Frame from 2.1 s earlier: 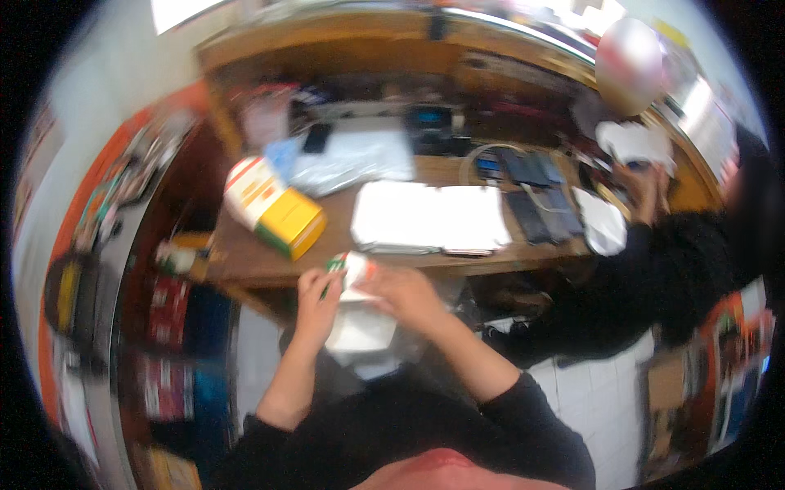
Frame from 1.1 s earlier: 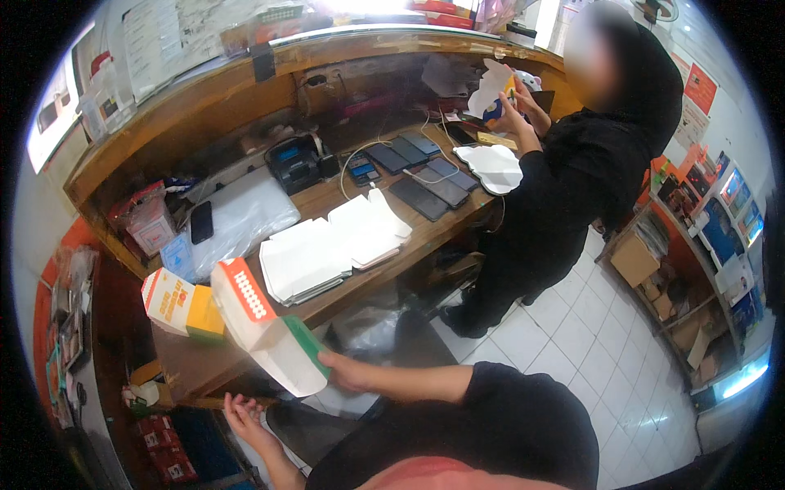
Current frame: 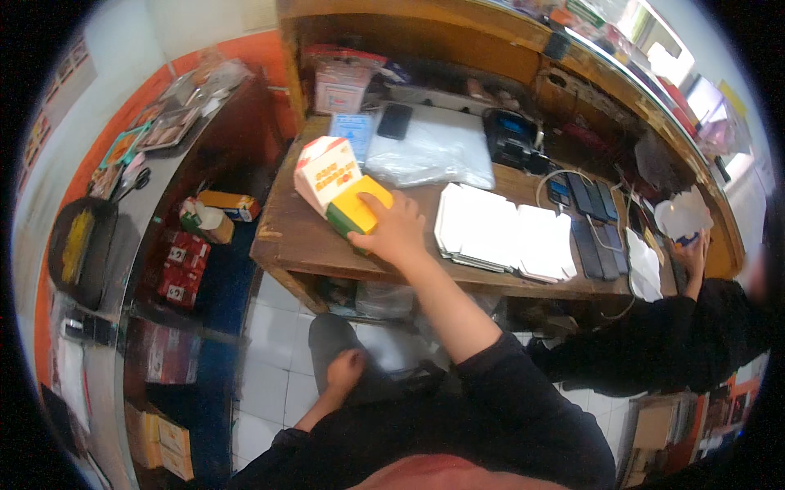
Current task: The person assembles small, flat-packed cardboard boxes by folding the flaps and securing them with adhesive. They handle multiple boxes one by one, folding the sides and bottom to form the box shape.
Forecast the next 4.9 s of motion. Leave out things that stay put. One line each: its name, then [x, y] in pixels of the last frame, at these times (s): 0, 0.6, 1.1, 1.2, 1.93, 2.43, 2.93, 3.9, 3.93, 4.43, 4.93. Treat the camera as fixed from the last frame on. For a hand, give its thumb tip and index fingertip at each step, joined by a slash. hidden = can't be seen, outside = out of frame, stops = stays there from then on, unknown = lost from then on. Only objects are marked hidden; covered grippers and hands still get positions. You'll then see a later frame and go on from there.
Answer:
yellow, green and orange cardboard food box: [345, 191] [365, 193] stops
yellow, green and orange cardboard food box: [505, 230] [504, 230] [506, 228] [504, 224] [486, 357] [445, 331] [439, 351] [407, 330] [406, 330] [413, 326] [430, 326]
left hand: [361, 356]/[359, 354] [360, 353]/[357, 351] [354, 348]/[352, 347] [352, 348]/[349, 347] [412, 333]/[408, 315] [407, 324]/[408, 315] [428, 360]/[427, 343] [397, 328]/[399, 318] [399, 326]/[401, 317] [401, 320]/[405, 314] [422, 324]/[425, 316]
right hand: [355, 239]/[365, 197] [474, 261]/[474, 242] [481, 243]/[478, 237] [479, 238]/[475, 230] [482, 354]/[468, 333] [427, 341]/[426, 335] [429, 348]/[426, 342] [408, 343]/[409, 317] [407, 342]/[409, 315] [423, 326]/[428, 324] [427, 324]/[424, 326]

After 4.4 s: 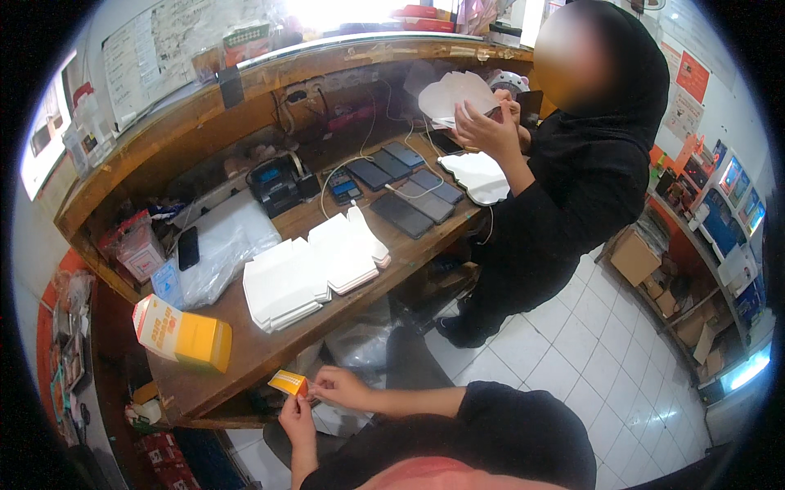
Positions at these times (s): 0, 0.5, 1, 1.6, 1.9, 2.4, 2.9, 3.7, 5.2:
yellow, green and orange cardboard food box: [309, 394] [321, 386] [337, 383] [347, 400] [340, 403] [344, 404] [334, 410] [323, 412] [320, 402]
left hand: [299, 396]/[300, 389] [314, 389]/[313, 380] [344, 397]/[340, 388] [340, 416]/[336, 412] [340, 410]/[338, 405] [353, 413]/[347, 408] [352, 420]/[352, 411] [304, 388]/[331, 388] [327, 399]/[325, 397]
right hand: [312, 390]/[317, 386] [312, 387]/[314, 389] [350, 397]/[337, 381] [372, 390]/[367, 383] [356, 401]/[352, 396] [360, 414]/[353, 415] [351, 415]/[345, 412] [343, 400]/[330, 393] [337, 397]/[340, 392]

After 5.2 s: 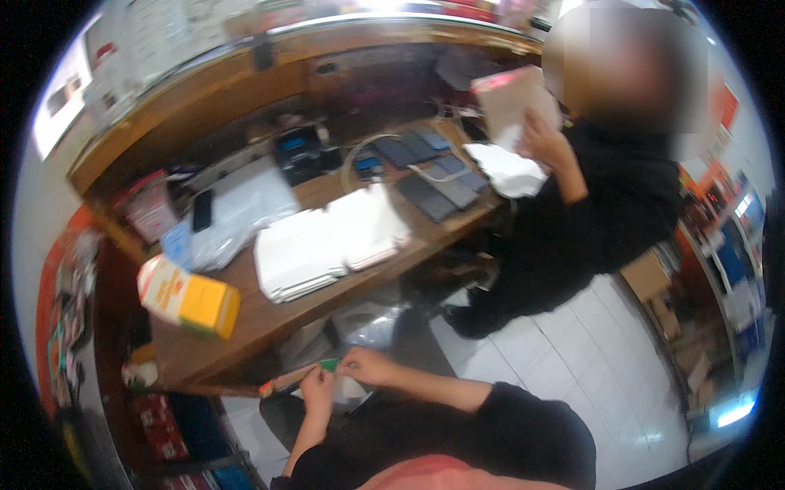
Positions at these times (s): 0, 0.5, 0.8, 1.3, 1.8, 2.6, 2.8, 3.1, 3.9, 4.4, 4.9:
yellow, green and orange cardboard food box: [321, 376] [318, 374] [319, 376] [344, 381] [328, 373] [327, 364] [324, 367] [323, 361] [317, 367] [350, 372] [349, 364]
left hand: [329, 374]/[327, 372] [339, 374]/[340, 371] [347, 382]/[342, 373] [305, 364]/[326, 364] [307, 360]/[314, 358] [310, 352]/[318, 350] [313, 353]/[318, 349] [316, 353]/[313, 347] [302, 361]/[311, 352] [321, 375]/[324, 374] [335, 374]/[337, 375]
right hand: [340, 374]/[343, 369] [337, 368]/[339, 364] [338, 380]/[334, 361] [341, 358]/[330, 352] [332, 357]/[334, 350] [328, 346]/[334, 345] [329, 352]/[333, 351] [330, 352]/[333, 351] [333, 363]/[324, 348] [350, 361]/[351, 354] [356, 364]/[352, 360]

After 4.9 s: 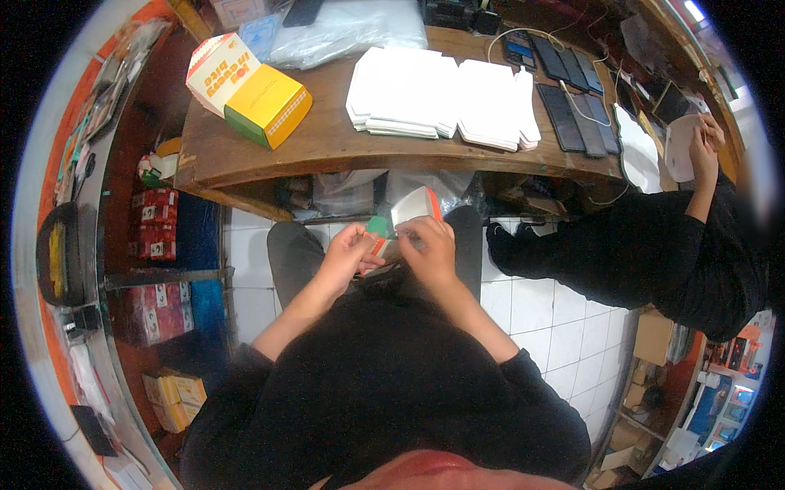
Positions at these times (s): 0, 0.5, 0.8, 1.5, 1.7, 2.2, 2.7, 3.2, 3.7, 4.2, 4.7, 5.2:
yellow, green and orange cardboard food box: [395, 233] [396, 224] [398, 235] [386, 217] [383, 201] [341, 157] [353, 168] [313, 71] [244, 91] [252, 90] stops
yellow, green and orange cardboard food box: [444, 96] [444, 96] [444, 96] [444, 96] [444, 96] [444, 96] [444, 96] [444, 96] [444, 96] [445, 89] [449, 68] [441, 194]
left hand: [373, 236]/[374, 239] [381, 260]/[391, 248] [377, 270]/[388, 259] [308, 161]/[324, 120] [352, 122]/[356, 129] [313, 105]/[313, 104] [353, 162]/[341, 136] [206, 164]/[197, 135] [223, 224]/[220, 211] [252, 211]/[248, 195] [272, 205]/[266, 186] [330, 217]/[302, 170]
right hand: [402, 237]/[401, 230] [396, 258]/[391, 254] [390, 263]/[386, 250] [417, 99]/[384, 96] [397, 102]/[379, 127] [372, 143]/[369, 126] [374, 176]/[360, 134] [310, 157]/[353, 85] [262, 135]/[263, 90] [409, 125]/[412, 102] [436, 83]/[423, 74] [410, 204]/[383, 176]

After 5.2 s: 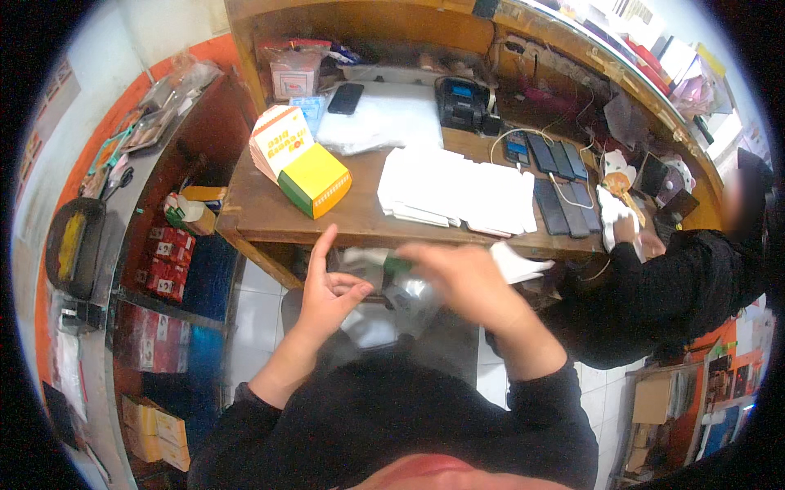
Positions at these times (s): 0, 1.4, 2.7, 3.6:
yellow, green and orange cardboard food box: [451, 263] [377, 306] [380, 288] [372, 328]
left hand: [362, 278]/[343, 238] [362, 307]/[367, 303] [383, 301]/[384, 286] [375, 332]/[371, 325]
right hand: [427, 272]/[409, 248] [390, 289]/[394, 266] [380, 297]/[380, 293] [392, 328]/[393, 324]

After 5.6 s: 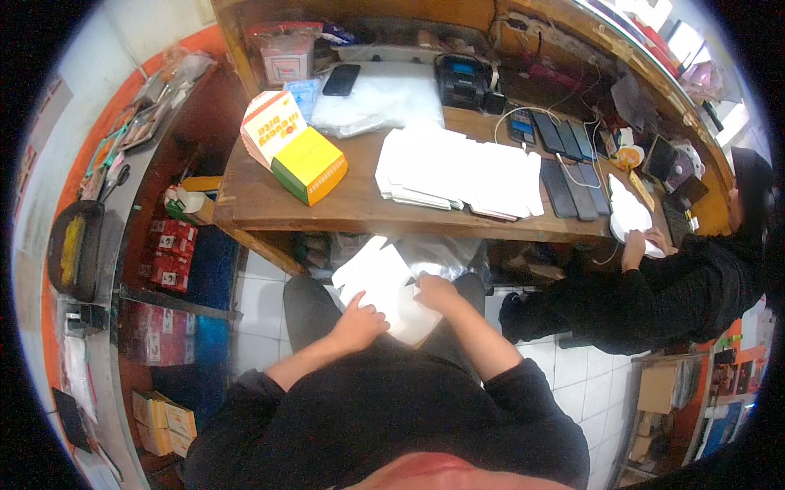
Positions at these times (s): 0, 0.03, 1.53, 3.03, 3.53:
yellow, green and orange cardboard food box: [386, 292] [386, 292] [369, 288] [384, 288] [375, 288]
left hand: [373, 329]/[377, 328] [373, 329]/[377, 326] [381, 285]/[375, 278] [368, 269]/[376, 268] [372, 272]/[373, 260]
right hand: [416, 293]/[419, 288] [415, 294]/[417, 289] [396, 283]/[400, 286] [400, 282]/[397, 271] [391, 283]/[391, 276]

